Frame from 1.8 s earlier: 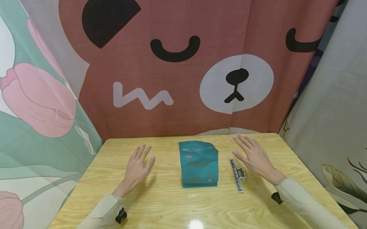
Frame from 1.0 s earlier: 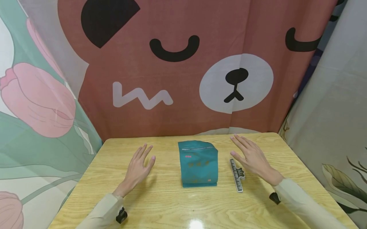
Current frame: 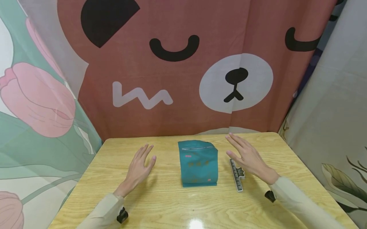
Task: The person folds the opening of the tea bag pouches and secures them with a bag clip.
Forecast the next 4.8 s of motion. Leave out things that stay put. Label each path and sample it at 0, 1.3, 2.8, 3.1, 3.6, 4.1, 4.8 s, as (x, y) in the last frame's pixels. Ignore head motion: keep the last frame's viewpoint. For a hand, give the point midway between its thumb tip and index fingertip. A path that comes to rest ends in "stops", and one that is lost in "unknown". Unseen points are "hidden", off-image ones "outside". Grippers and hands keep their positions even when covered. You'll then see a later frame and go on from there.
left hand: (155, 152) (158, 152) (159, 151) (160, 150) (162, 150) (165, 149) (167, 149)
right hand: (228, 145) (224, 143) (219, 143) (218, 143) (215, 144) (213, 144) (211, 146)

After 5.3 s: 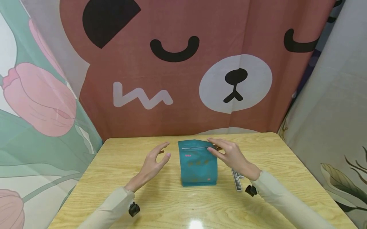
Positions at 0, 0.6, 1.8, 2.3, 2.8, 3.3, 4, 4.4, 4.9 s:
left hand: (171, 149) (174, 149) (185, 148) (184, 146) (185, 145) (190, 143) (197, 141) (202, 141) (207, 143)

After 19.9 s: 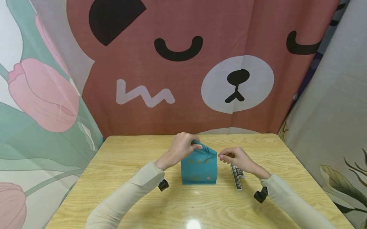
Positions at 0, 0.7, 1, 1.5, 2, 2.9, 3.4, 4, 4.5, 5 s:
black and white bag clip: (236, 174) (236, 174) (236, 174) (236, 174) (236, 174) (236, 173) (235, 173) (236, 172) (235, 169) (233, 166)
right hand: (221, 157) (226, 160) (229, 162) (233, 163) (235, 165) (237, 170) (238, 172) (238, 170) (237, 167) (235, 162)

